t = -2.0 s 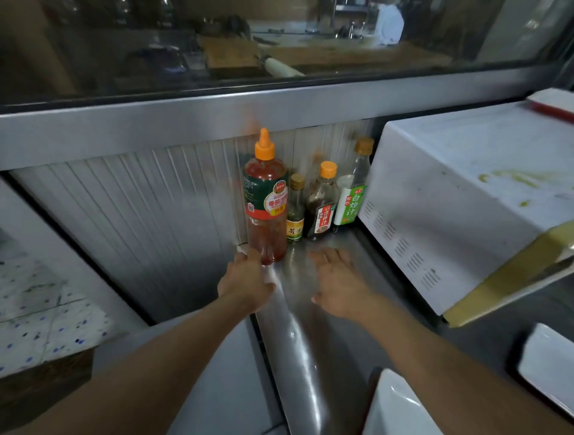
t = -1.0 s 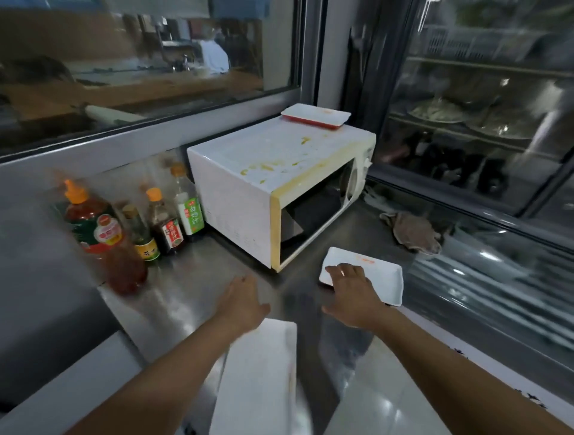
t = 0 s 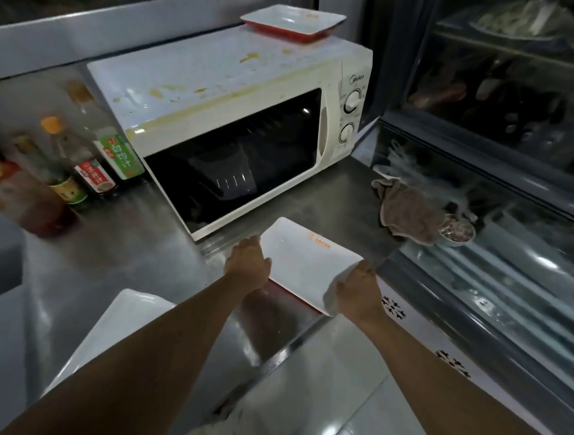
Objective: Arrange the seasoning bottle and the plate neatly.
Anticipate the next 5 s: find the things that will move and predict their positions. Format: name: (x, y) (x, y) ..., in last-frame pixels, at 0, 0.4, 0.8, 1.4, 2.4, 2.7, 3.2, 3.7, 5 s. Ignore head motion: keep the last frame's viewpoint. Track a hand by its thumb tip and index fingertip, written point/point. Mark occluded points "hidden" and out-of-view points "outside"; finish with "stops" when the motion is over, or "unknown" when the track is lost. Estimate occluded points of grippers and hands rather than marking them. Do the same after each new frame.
white rectangular plate with red underside: (307, 264) (292, 267) (241, 280) (153, 333) (147, 343) (145, 343) (148, 331) stops
white rectangular plate with red underside: (293, 21) (293, 21) (293, 21) (293, 21) (293, 21) (293, 21) (293, 21) (293, 21) (290, 33)
left hand: (268, 255)/(255, 236) (230, 264)/(229, 253) (165, 301)/(167, 295) outside outside outside (20, 332)/outside (143, 137)/(104, 105) (266, 28)/(268, 13)
right hand: (341, 280)/(367, 264) (332, 281)/(347, 262) (285, 275)/(289, 255) (193, 273)/(185, 268) (157, 293)/(150, 288) (150, 304)/(142, 282) (127, 253)/(98, 205) (245, 86)/(232, 27) (322, 25)/(318, 24)

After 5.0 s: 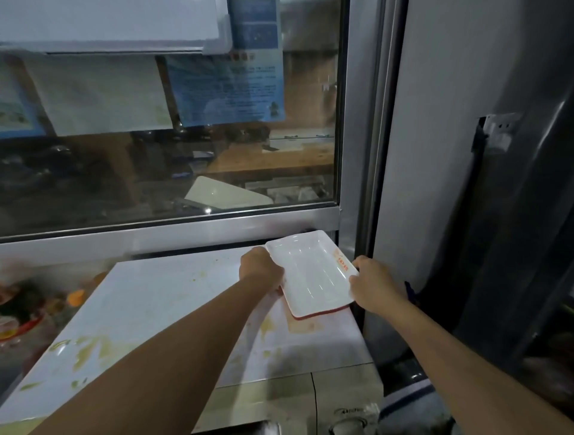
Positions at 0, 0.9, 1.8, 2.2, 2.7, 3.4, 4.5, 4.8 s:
white rectangular plate with red underside: (312, 273) (101, 325) outside outside outside outside outside outside
left hand: (275, 272)/(274, 265) (35, 351)/(41, 344) outside outside outside outside outside outside
right hand: (352, 276)/(351, 270) (177, 297)/(169, 295) outside outside outside outside outside outside

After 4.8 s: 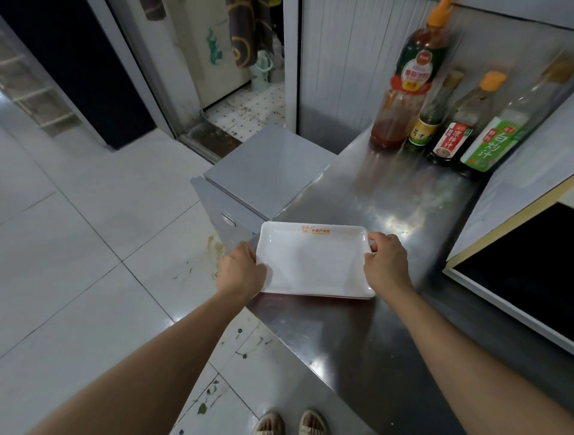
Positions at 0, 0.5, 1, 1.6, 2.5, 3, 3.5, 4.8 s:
white rectangular plate with red underside: hidden hidden (340, 242) (357, 192) (358, 190) (361, 177) stops
white rectangular plate with red underside: hidden hidden (334, 246) (355, 209) (358, 199) (362, 180) (366, 176) (366, 176)
white rectangular plate with red underside: (315, 260) (317, 255) (346, 206) (369, 162) (373, 161) (375, 150) (372, 156) (372, 156)
left hand: (255, 264)/(250, 258) (260, 258)/(260, 261) (289, 203)/(289, 208) (328, 144)/(327, 148) (336, 144)/(334, 147) (342, 143)/(338, 123) (340, 189)/(340, 163) outside
right hand: (371, 252)/(368, 237) (367, 253)/(368, 241) (401, 208)/(404, 201) (413, 180)/(418, 175) (414, 178)/(423, 172) (398, 178)/(419, 163) (392, 220)/(412, 187) outside

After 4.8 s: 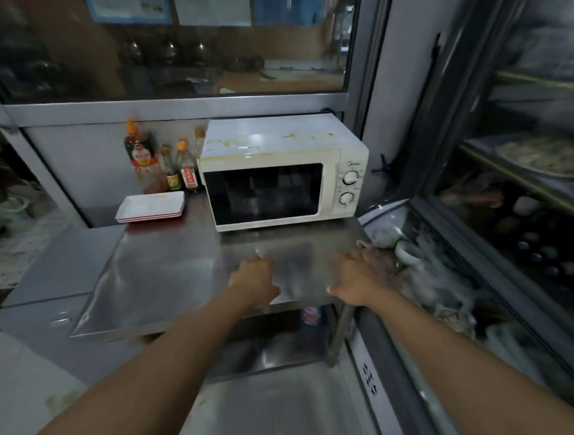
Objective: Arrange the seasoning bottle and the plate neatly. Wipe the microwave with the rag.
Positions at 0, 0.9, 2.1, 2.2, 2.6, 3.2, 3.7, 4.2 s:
brown rag: (380, 261) (371, 269) (298, 183) (292, 176) (285, 170) (313, 132) (334, 107) (354, 110)
left hand: (278, 288)/(271, 262) (346, 273)/(336, 253) (259, 146)/(265, 151) (244, 134)/(250, 140) (227, 123)/(232, 134) (272, 108)/(271, 106) (325, 86)/(326, 92) (334, 96)/(335, 96)
right hand: (323, 285)/(332, 254) (367, 264)/(377, 254) (312, 185)/(313, 182) (310, 183)/(311, 182) (316, 148)/(311, 154) (353, 129)/(358, 131) (340, 96)/(330, 90) (354, 111)/(343, 89)

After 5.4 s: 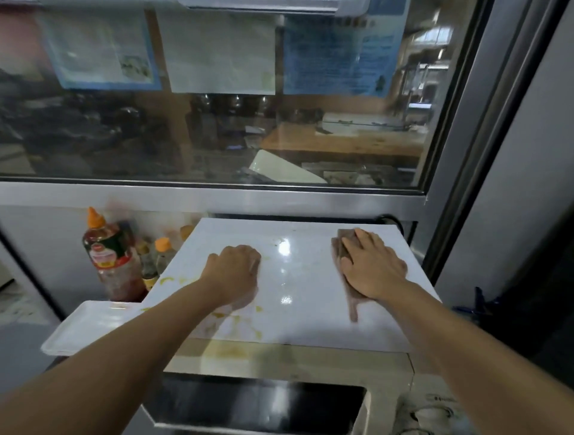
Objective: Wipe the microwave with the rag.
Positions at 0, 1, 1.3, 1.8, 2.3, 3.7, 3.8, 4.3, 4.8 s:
brown rag: (354, 265) (296, 246) (255, 255) (224, 248) (174, 324) (310, 348) (317, 358) (366, 361) (358, 370)
left hand: (253, 263)/(253, 269) (203, 251)/(208, 240) (188, 256)/(192, 237) (170, 267)/(172, 247) (134, 288)/(141, 269) (218, 325)/(232, 308) (228, 329)/(240, 313) (217, 353)/(232, 341) (276, 359)/(284, 335)
right hand: (344, 256)/(344, 240) (279, 233)/(277, 218) (241, 249)/(233, 230) (215, 236)/(208, 222) (159, 328)/(134, 306) (284, 345)/(288, 307) (300, 359)/(296, 314) (332, 372)/(336, 324) (371, 356)/(385, 337)

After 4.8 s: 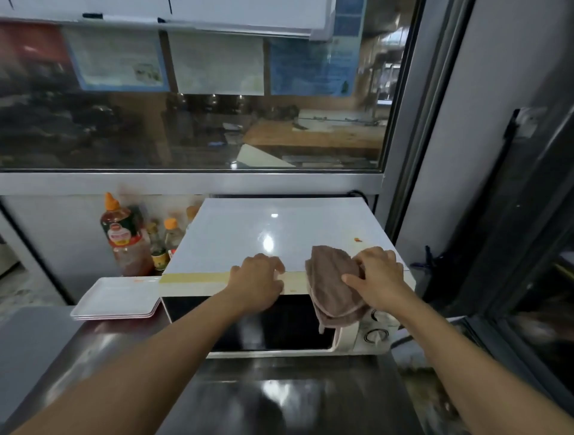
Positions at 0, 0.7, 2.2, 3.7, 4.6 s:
brown rag: (335, 284) (294, 251) (314, 216) (372, 257) (373, 254)
left hand: (280, 278)/(284, 266) (293, 199)/(298, 212) (310, 165)/(309, 169) (356, 246)/(346, 238) (327, 236)/(328, 224)
right hand: (342, 273)/(351, 263) (329, 224)/(333, 214) (330, 162)/(329, 160) (392, 239)/(409, 228) (379, 241)/(369, 241)

